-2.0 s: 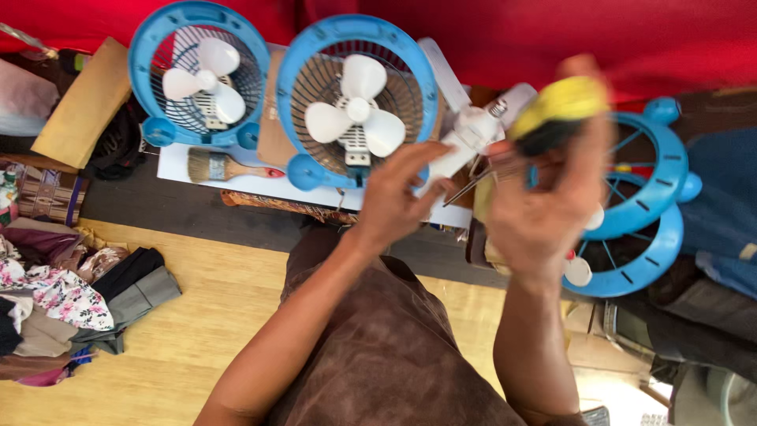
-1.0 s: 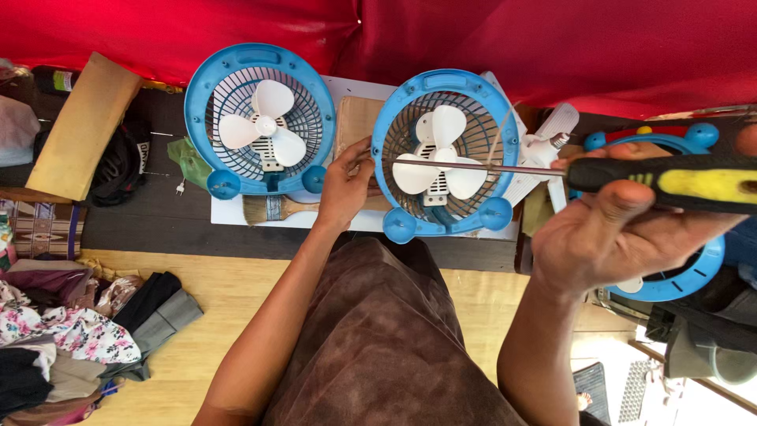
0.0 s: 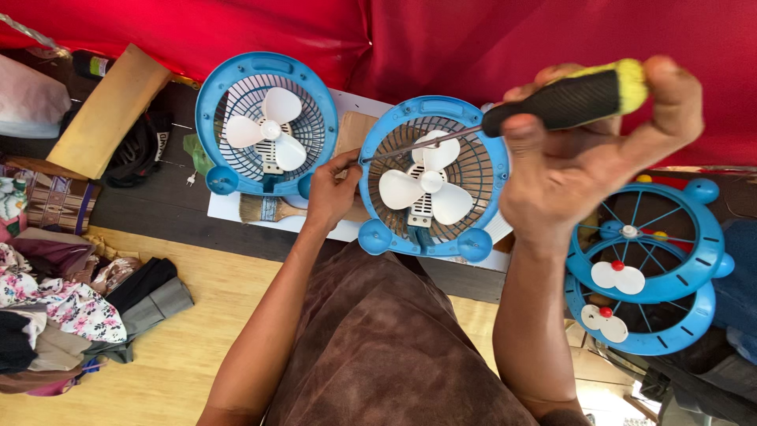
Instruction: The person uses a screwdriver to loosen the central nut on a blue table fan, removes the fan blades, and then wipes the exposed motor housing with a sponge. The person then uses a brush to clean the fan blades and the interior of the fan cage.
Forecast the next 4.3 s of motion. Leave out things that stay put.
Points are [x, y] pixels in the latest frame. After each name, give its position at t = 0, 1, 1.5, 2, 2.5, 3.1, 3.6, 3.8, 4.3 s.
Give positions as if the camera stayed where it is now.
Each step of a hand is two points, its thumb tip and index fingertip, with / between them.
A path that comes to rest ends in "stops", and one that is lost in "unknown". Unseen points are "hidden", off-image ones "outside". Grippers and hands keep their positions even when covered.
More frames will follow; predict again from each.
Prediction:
black and yellow screwdriver: [515, 117] [566, 127] [351, 82] [375, 112] [393, 96] stops
left hand: [359, 166]/[364, 150] [447, 158]/[445, 157] [296, 171]/[302, 162] [338, 198]/[340, 185] [350, 196]/[347, 190] [373, 178]/[359, 149] [350, 151]/[349, 135] [374, 157]/[368, 137] [369, 153]/[367, 137]
right hand: [574, 114]/[691, 108] [609, 136]/[657, 121] [493, 168]/[511, 147] [499, 171]/[508, 147] [469, 181]/[486, 158] [423, 199]/[438, 175] [432, 201]/[434, 169] [441, 213]/[420, 174] [428, 204]/[411, 181]

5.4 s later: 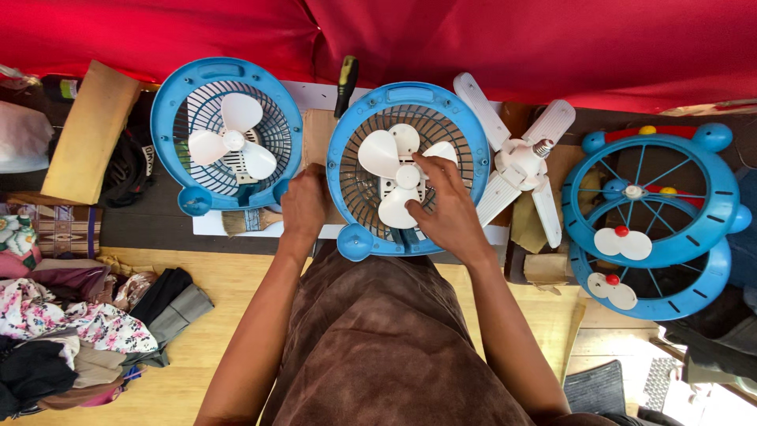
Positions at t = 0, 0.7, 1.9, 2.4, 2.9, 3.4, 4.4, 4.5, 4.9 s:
black and yellow screwdriver: [344, 95] [399, 62] [453, 160] [450, 174] [447, 206] [439, 200] [432, 188] [433, 193] [443, 176]
left hand: [325, 180]/[324, 174] [328, 192]/[335, 176] [408, 183]/[418, 171] [410, 183]/[415, 176] [336, 140]/[325, 112] [338, 144]/[339, 116] [336, 142]/[338, 117] [338, 142]/[335, 121] [342, 139]/[336, 111]
right hand: [410, 205]/[414, 158] [428, 190]/[458, 108] [425, 188]/[462, 141] [425, 204]/[487, 134] [411, 259]/[460, 193] [418, 250]/[445, 195] [416, 240]/[458, 206] [408, 238]/[460, 208] [443, 221]/[487, 177]

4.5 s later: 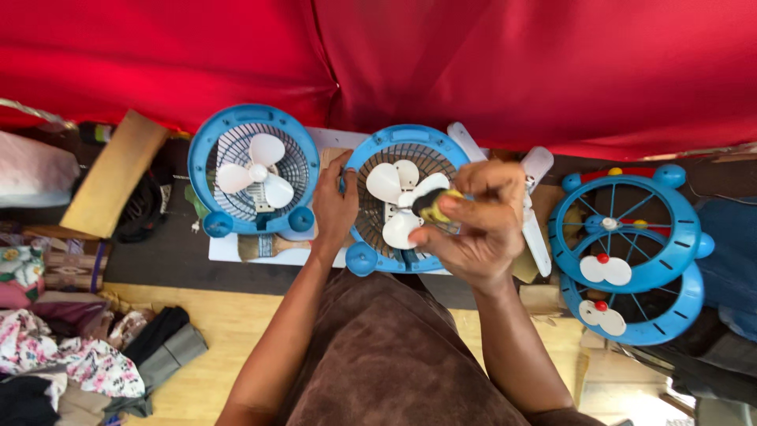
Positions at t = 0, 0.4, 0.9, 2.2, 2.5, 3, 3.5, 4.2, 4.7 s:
black and yellow screwdriver: [431, 205] [443, 190] [448, 192] [447, 191] [438, 200] [442, 197] [434, 195] [450, 193] [445, 197]
right hand: [410, 230]/[451, 202] [438, 215]/[472, 180] [435, 203]/[474, 181] [441, 213]/[468, 187] [440, 225]/[461, 200] [438, 223]/[461, 195] [437, 220]/[465, 194] [457, 217]/[485, 191] [452, 216]/[480, 192]

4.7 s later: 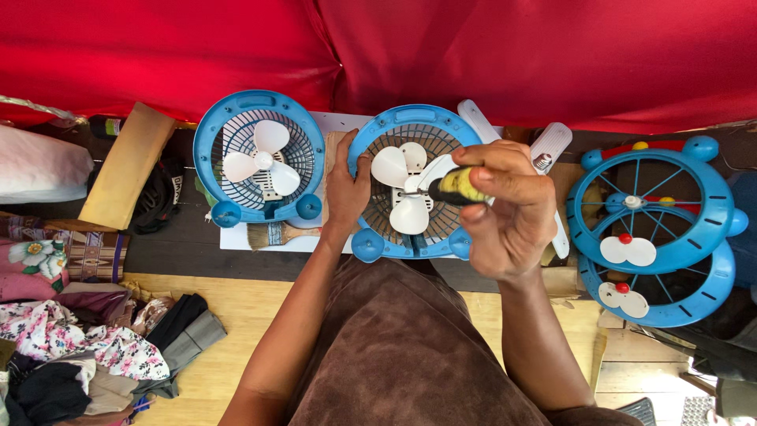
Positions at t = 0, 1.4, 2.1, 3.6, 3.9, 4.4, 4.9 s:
right hand: [456, 209]/[485, 181] [472, 191]/[499, 169] [464, 195]/[491, 175] [449, 218]/[464, 171] [502, 196]/[490, 164] [465, 198]/[478, 155] [457, 208]/[473, 151]

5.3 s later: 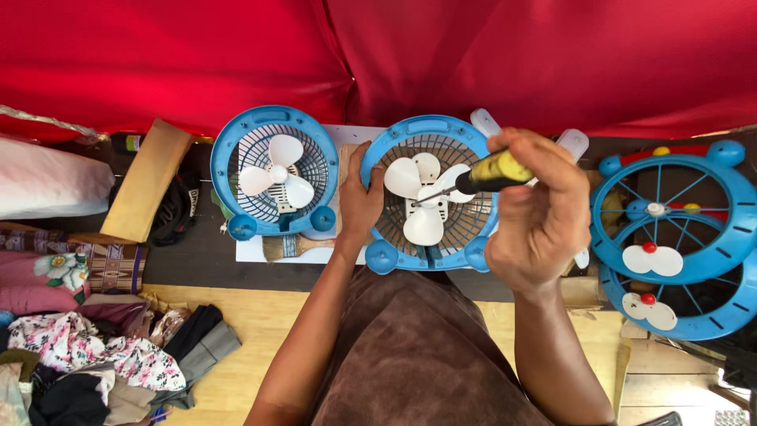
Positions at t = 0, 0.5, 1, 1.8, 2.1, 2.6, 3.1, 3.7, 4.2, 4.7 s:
black and yellow screwdriver: [473, 180] [460, 202] [462, 190] [470, 188] [465, 191] [460, 192] [457, 205] [514, 204] [562, 212] [544, 205]
left hand: [379, 163]/[367, 139] [378, 164]/[367, 141] [377, 165]/[367, 143] [376, 164]/[366, 140] [376, 164]/[367, 141] [377, 164]/[367, 140] [378, 163]/[367, 140] [375, 162]/[361, 136] [442, 230]/[429, 178] [439, 238]/[427, 183]
right hand: [505, 190]/[523, 154] [458, 214]/[485, 177] [456, 213]/[480, 178] [494, 206]/[515, 162] [481, 211]/[500, 167] [475, 213]/[503, 173] [456, 225]/[485, 187] [577, 230]/[600, 191] [614, 245]/[645, 218] [578, 219]/[598, 199]

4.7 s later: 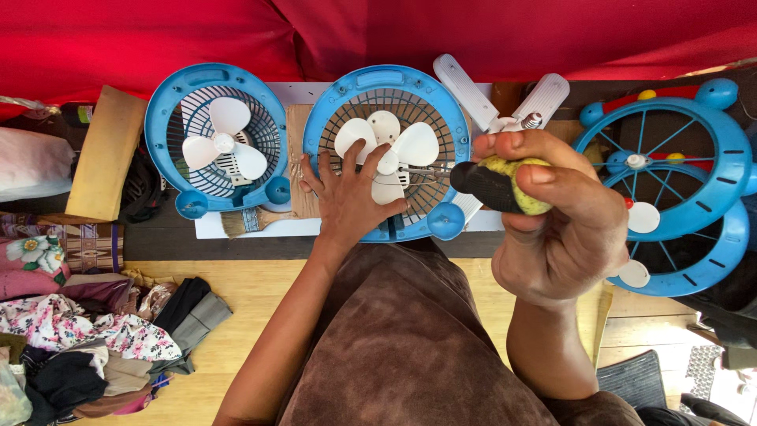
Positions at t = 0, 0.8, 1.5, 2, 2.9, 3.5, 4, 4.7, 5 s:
black and yellow screwdriver: [479, 181] [430, 188] [439, 180] [482, 171] [482, 158] [471, 170] [452, 175] [434, 165] [425, 161]
right hand: [519, 197]/[541, 171] [412, 232]/[441, 173] [410, 232]/[448, 174] [500, 198]/[523, 179] [538, 203]/[526, 165] [521, 216]/[504, 173] [450, 196]/[482, 135] [460, 159]/[491, 104] [468, 155]/[509, 99]

